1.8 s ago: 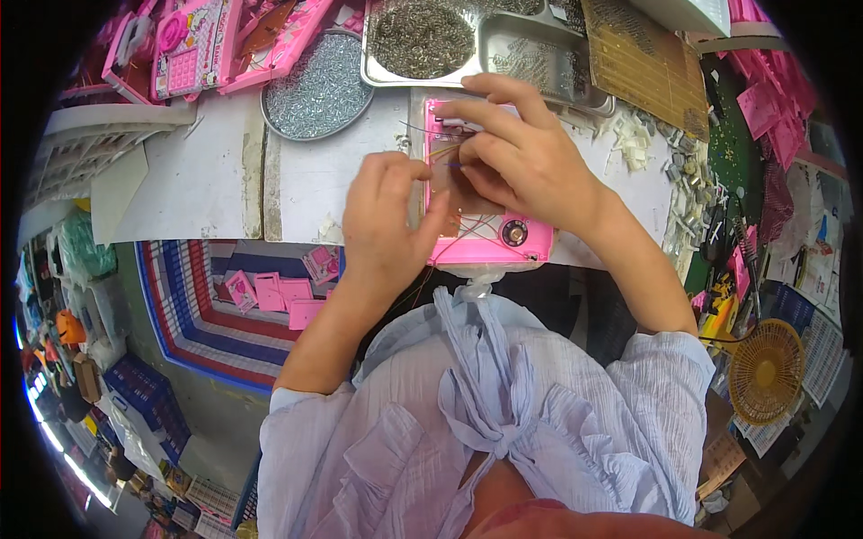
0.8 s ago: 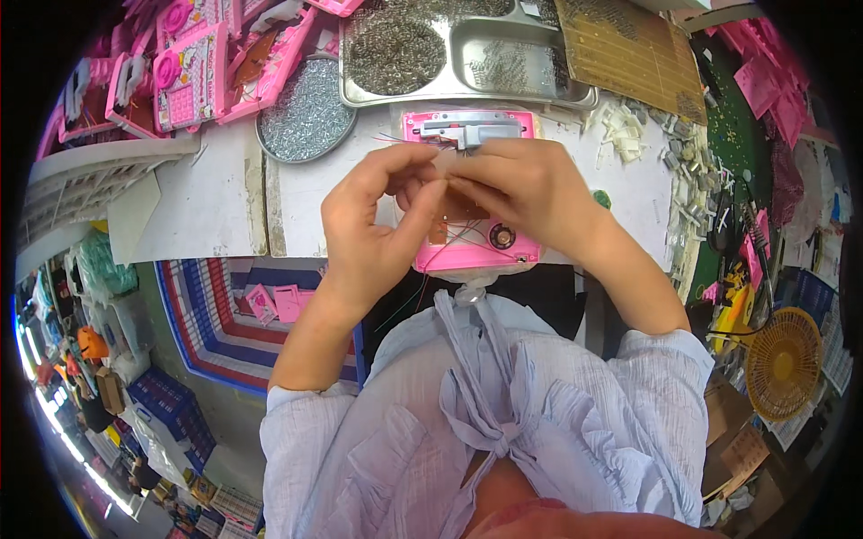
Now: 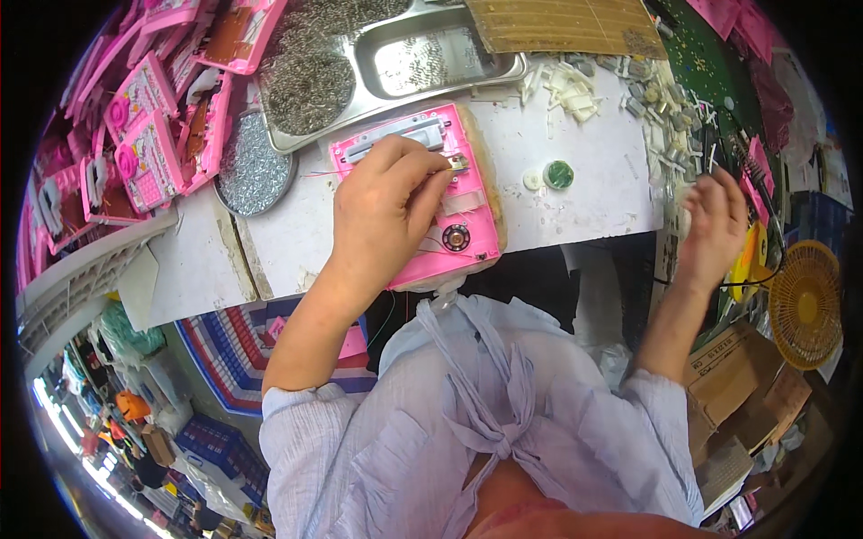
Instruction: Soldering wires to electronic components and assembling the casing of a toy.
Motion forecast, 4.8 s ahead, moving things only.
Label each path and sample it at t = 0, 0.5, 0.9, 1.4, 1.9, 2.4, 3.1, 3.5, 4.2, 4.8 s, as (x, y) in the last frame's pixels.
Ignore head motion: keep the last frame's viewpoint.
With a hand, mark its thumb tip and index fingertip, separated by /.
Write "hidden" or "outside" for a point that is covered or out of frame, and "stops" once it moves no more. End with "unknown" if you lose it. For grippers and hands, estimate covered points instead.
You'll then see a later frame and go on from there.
black soldering iron: hidden (767, 233) (599, 224) (566, 220) (564, 231) (557, 230) (583, 224) (583, 219) (560, 211) (550, 212)
right hand: (709, 189)/(715, 173) (783, 247)/(780, 235) (614, 234)/(617, 213) (556, 227)/(560, 205) (544, 241)/(557, 221) (542, 238)/(554, 218) (568, 235)/(583, 212) (568, 228)/(582, 206) (543, 219)/(554, 196) (537, 222)/(548, 200)

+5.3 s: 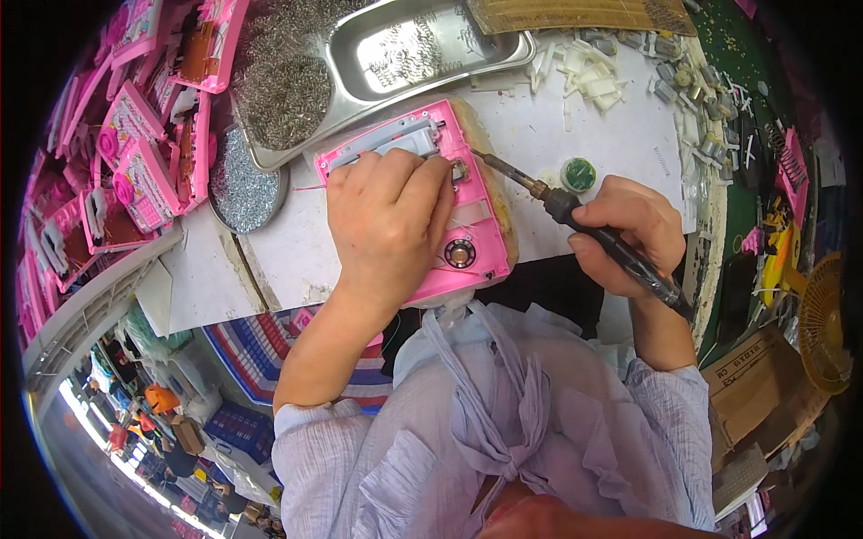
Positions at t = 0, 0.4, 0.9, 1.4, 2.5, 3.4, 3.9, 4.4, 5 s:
black soldering iron: (585, 225) (590, 226) (600, 222) (585, 213) (422, 124) (526, 207) (507, 233) (504, 229) (513, 225)
thin red wire: (310, 189) (310, 189) (335, 191) (359, 194) (365, 164) (393, 178) stops
left hand: (445, 179)/(443, 168) (440, 177)/(444, 164) (380, 205)/(350, 153) (345, 216)/(332, 214) (380, 174)/(389, 170) (390, 186)/(381, 184) stops
right hand: (567, 234)/(582, 210) (571, 237)/(586, 213) (582, 231)/(598, 207) (572, 226)/(585, 194) (400, 156)/(357, 94) (510, 218)/(520, 177) (496, 234)/(490, 219) (492, 228)/(480, 215) (507, 224)/(490, 208)

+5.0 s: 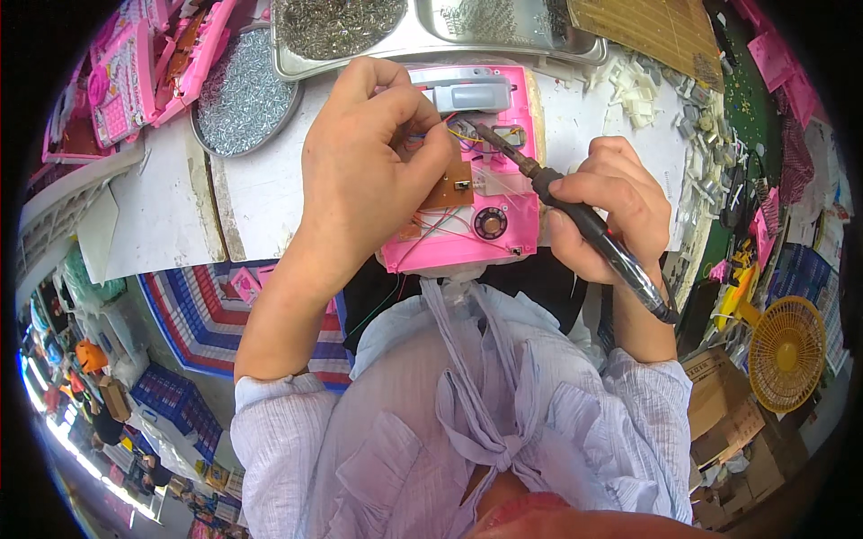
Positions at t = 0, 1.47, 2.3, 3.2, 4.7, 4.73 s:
black soldering iron: (566, 205) (590, 212) (575, 203) (570, 190) (618, 211) (619, 212)
right hand: (550, 204)/(558, 182) (568, 208)/(585, 190) (554, 201)/(565, 180) (550, 189)/(555, 168) (599, 212)/(625, 189) (599, 212)/(627, 190)

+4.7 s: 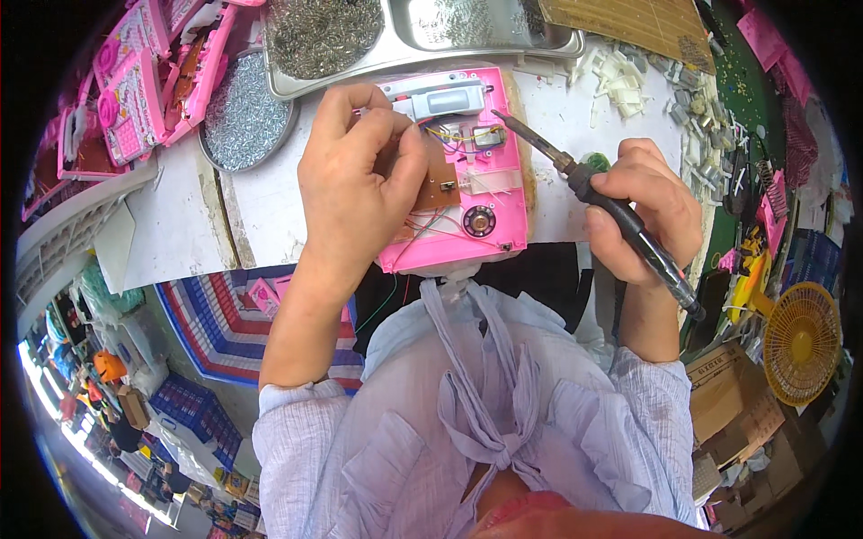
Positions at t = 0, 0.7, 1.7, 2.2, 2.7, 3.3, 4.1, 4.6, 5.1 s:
black soldering iron: (600, 199) (561, 206) (550, 197) (555, 203) (554, 201) (560, 202) (579, 191) (550, 208) (542, 210)
right hand: (582, 202)/(605, 176) (541, 206)/(548, 183) (526, 191)/(531, 174) (533, 204)/(535, 181) (534, 201)/(537, 180) (543, 205)/(551, 180) (563, 199)/(578, 160) (520, 208)/(532, 181) (519, 203)/(521, 188)

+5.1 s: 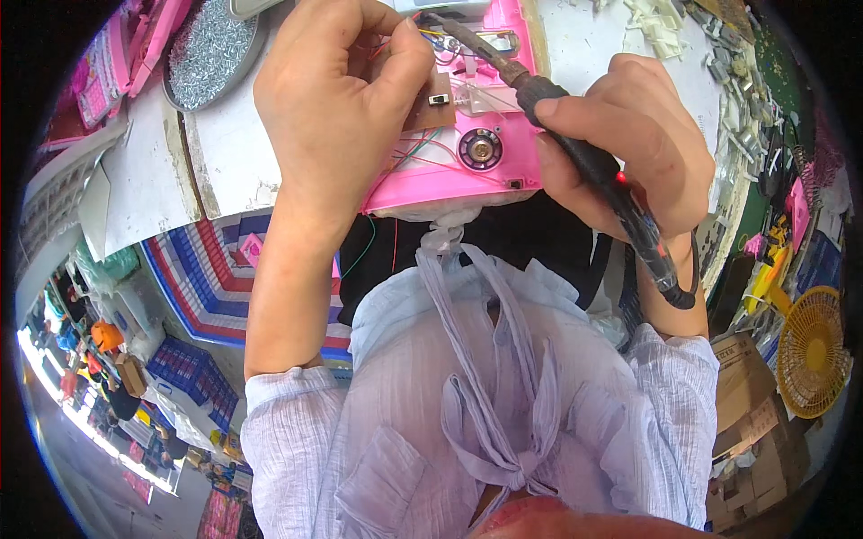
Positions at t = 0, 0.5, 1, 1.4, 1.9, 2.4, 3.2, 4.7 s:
black soldering iron: (569, 132) (564, 124) (564, 121) (567, 120) (572, 132) (589, 137) (603, 131) (679, 148)
thin white speaker wire: (426, 150) (426, 150) (426, 150) (426, 150) (426, 150) (426, 150) (426, 150) (446, 153)
left hand: (400, 28)/(384, 34) (405, 30)/(388, 34) (407, 29)/(388, 35) (404, 28)/(385, 35) (405, 28)/(386, 35) (403, 28)/(384, 35) (398, 27)/(382, 33) (467, 106)/(467, 92)
right hand: (537, 125)/(542, 95) (530, 116)/(535, 86) (539, 120)/(531, 94) (541, 124)/(530, 96) (554, 133)/(551, 115) (568, 132)/(570, 114) (584, 124)/(605, 96) (660, 160)/(683, 126)

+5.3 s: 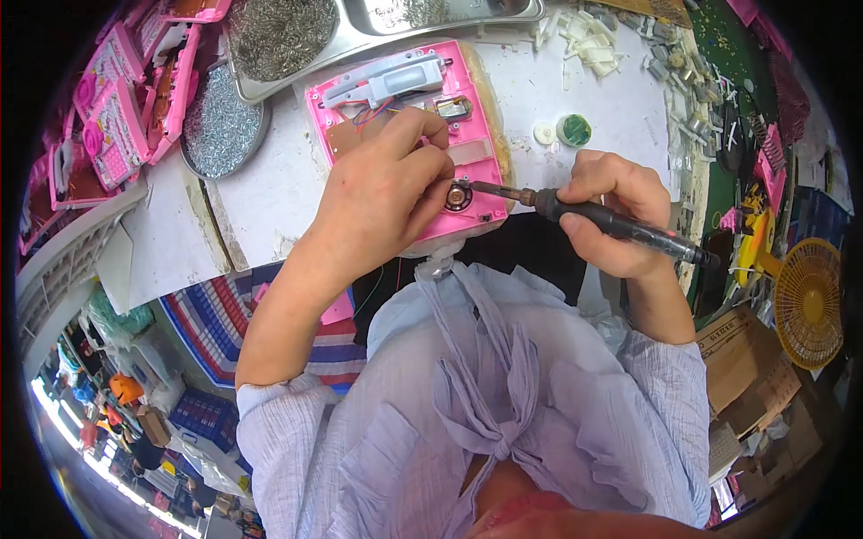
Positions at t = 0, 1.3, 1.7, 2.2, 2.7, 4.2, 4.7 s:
black soldering iron: (587, 216) (602, 224) (598, 220) (593, 222) (588, 223) (684, 201) (794, 250)
thin white speaker wire: (456, 183) (459, 177) (447, 178) (457, 178) (459, 179) (415, 198) hidden
left hand: (435, 186)/(440, 170) (437, 191)/(450, 177) (428, 192)/(438, 176) (434, 190)/(450, 174) (436, 195)/(450, 176) (435, 206)/(433, 172) (392, 200)/(412, 178)
right hand: (559, 217)/(567, 198) (574, 226)/(588, 203) (572, 224)/(587, 198) (562, 227)/(579, 203) (551, 223)/(564, 200) (691, 206)/(697, 187) (799, 232)/(796, 233)

